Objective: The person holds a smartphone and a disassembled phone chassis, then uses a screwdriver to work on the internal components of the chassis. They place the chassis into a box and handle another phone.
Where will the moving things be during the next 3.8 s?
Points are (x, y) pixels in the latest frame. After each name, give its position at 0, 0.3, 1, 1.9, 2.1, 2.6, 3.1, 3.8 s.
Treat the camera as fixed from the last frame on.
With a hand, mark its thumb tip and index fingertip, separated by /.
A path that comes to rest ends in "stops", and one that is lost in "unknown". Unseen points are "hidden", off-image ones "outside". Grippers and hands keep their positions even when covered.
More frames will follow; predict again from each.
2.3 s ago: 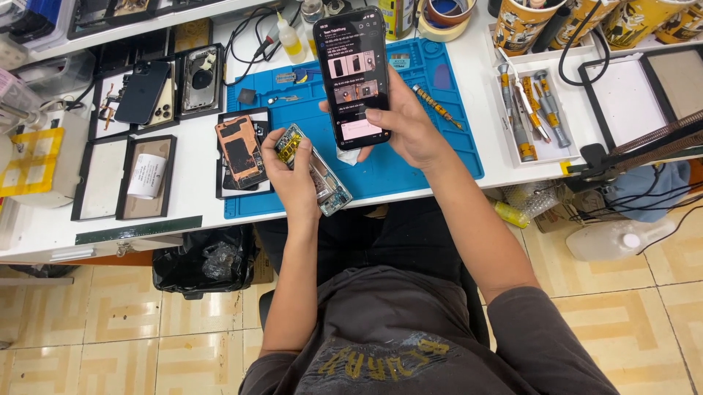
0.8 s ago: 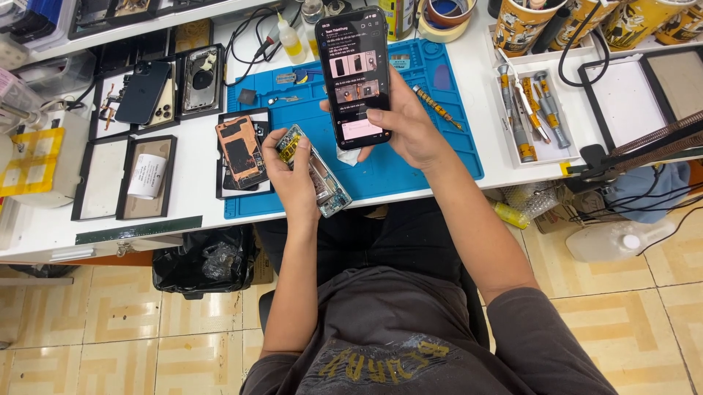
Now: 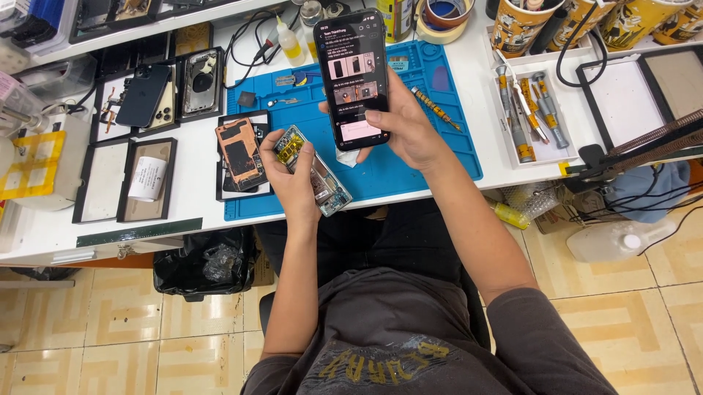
black smartphone with lit screen: (354, 80) (355, 80) (353, 81) (354, 81) (354, 81) (354, 81) (357, 70) (393, 70)
right hand: (364, 114)/(354, 56) (363, 115)/(355, 57) (363, 116)/(355, 57) (364, 115)/(354, 57) (364, 115)/(354, 57) (363, 115)/(355, 57) (346, 136)/(359, 52) (424, 60)/(369, 61)

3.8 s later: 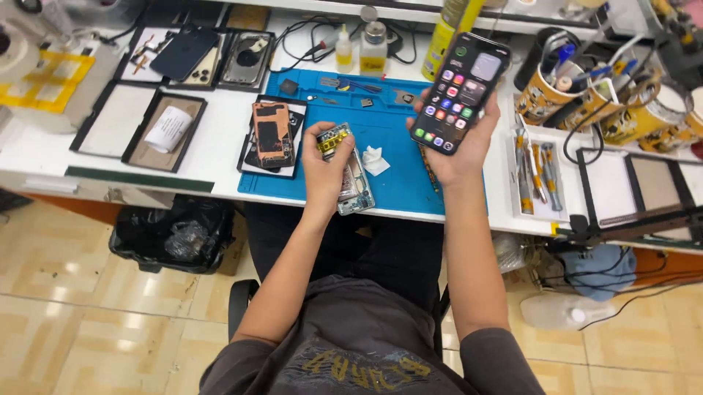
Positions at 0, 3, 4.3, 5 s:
open phone chassis with yellow tape: (346, 169) (341, 161) (369, 230) (373, 215)
slim orange patterned screwdriver with green tip: (429, 168) (429, 168) (447, 240) (421, 197)
left hand: (348, 137)/(333, 127) (349, 136)/(330, 123) (386, 253)/(343, 196) (389, 228)/(363, 192)
right hand: (491, 92)/(439, 80) (405, 25)/(413, 41) (450, 224)/(435, 218) (385, 213)/(394, 199)

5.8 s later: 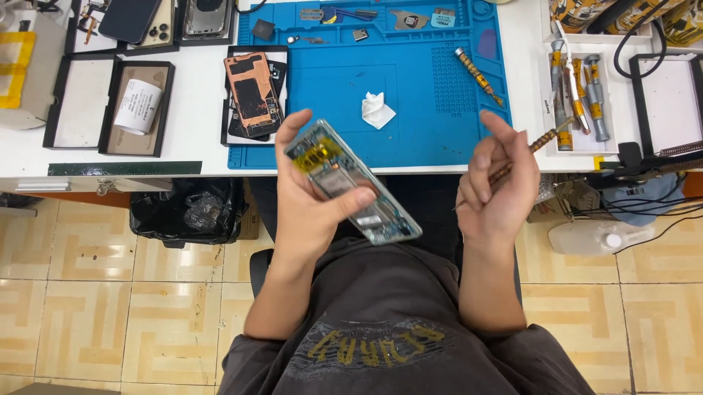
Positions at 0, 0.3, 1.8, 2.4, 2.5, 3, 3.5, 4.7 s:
open phone chassis with yellow tape: (351, 183) (356, 163) (351, 184) (347, 193) (349, 200) (346, 204) (342, 204) (355, 209)
slim orange patterned screwdriver with green tip: (516, 162) (503, 162) (439, 248) (435, 259) (434, 263) (437, 270) (437, 273) (444, 264)
left hand: (371, 193)/(310, 123) (369, 163)/(340, 119) (370, 186)/(328, 136) (369, 201)/(320, 150) (370, 204)/(321, 151) (370, 213)/(317, 156) (367, 212)/(316, 157) (378, 216)/(334, 162)
right hand: (519, 136)/(495, 108) (537, 161)/(478, 134) (392, 216)/(388, 204) (390, 225)/(386, 215) (391, 224)/(387, 215) (391, 228)/(384, 221) (389, 231)/(382, 222) (399, 223)/(391, 216)

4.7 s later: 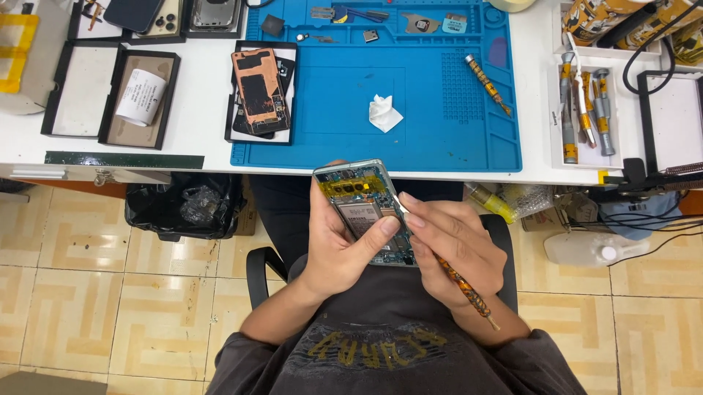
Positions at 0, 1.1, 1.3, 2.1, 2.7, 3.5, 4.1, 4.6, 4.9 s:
open phone chassis with yellow tape: (364, 213) (357, 196) (361, 193) (359, 192) (329, 195) (338, 214) (343, 215) (348, 220) (347, 220)
slim orange patterned screwdriver with green tip: (454, 274) (529, 262) (471, 206) (447, 199) (507, 284) (495, 230) (451, 264) (452, 270) (450, 273)
left hand: (386, 221)/(344, 164) (378, 201)/(338, 155) (383, 196)/(348, 157) (381, 196)/(347, 155) (349, 198)/(313, 146) (364, 221)/(320, 160) (367, 227)/(318, 172) (369, 232)/(321, 175) (372, 231)/(323, 176)
right hand: (409, 231)/(402, 223) (519, 229)/(459, 220) (449, 174)/(426, 163) (433, 153)/(420, 156) (501, 239)/(470, 258) (470, 210)/(451, 175) (404, 250)/(404, 225) (396, 263)/(400, 230) (390, 238)/(398, 227)

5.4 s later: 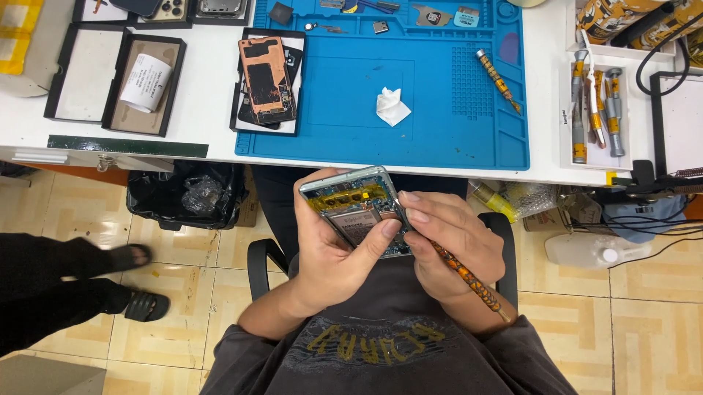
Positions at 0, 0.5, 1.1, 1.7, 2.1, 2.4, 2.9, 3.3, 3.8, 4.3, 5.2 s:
open phone chassis with yellow tape: (356, 213) (361, 213) (368, 207) (372, 203) (370, 201) (370, 203) (373, 203) (362, 201) (359, 203) (364, 201) (365, 207)
slim orange patterned screwdriver with green tip: (459, 269) (464, 272) (473, 265) (478, 261) (476, 259) (473, 257) (470, 254) (456, 251) (459, 264) (469, 263) (467, 268)
left hand: (380, 226)/(333, 174) (386, 225)/(336, 172) (393, 219)/(345, 163) (394, 216)/(349, 160) (393, 214)/(349, 160) (395, 215)/(349, 160) (395, 209)/(354, 154) (378, 211)/(351, 156) (390, 215)/(351, 170) (395, 215)/(354, 169) (396, 221)/(356, 176)
right hand: (400, 231)/(407, 224) (406, 228)/(409, 223) (413, 217)/(418, 215) (415, 214)/(421, 212) (411, 211)/(417, 209) (410, 208)/(416, 208) (415, 209)/(420, 203) (418, 205)/(424, 194) (411, 222)/(411, 206) (417, 221)/(416, 205) (416, 226)/(417, 214)

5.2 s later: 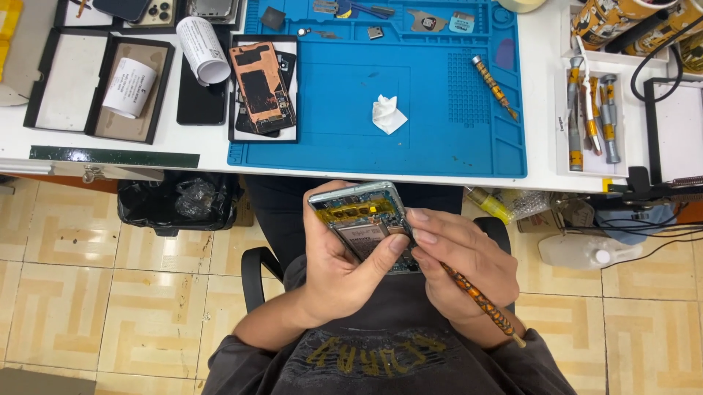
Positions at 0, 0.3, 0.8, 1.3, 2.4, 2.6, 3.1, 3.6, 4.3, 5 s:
open phone chassis with yellow tape: (365, 227) (366, 226) (366, 225) (366, 222) (367, 145) (367, 145) hidden hidden (367, 143) (367, 144)
slim orange patterned screwdriver with green tip: (472, 292) (471, 289) (473, 290) (471, 284) (431, 184) (429, 180) (434, 181) (434, 181) (432, 178) (466, 164)
left hand: (398, 242)/(355, 195) (397, 240)/(355, 191) (399, 238)/(355, 191) (393, 230)/(350, 179) (397, 145)/(346, 97) (392, 146)/(341, 98) unknown
right hand: (418, 247)/(419, 235) (417, 245)/(419, 230) (420, 243)/(421, 228) (414, 229)/(414, 222) (398, 144)/(399, 129) (398, 143)/(397, 128) (400, 143)/(399, 129) (400, 141)/(399, 127) (397, 140)/(399, 125) (457, 137)/(437, 101)

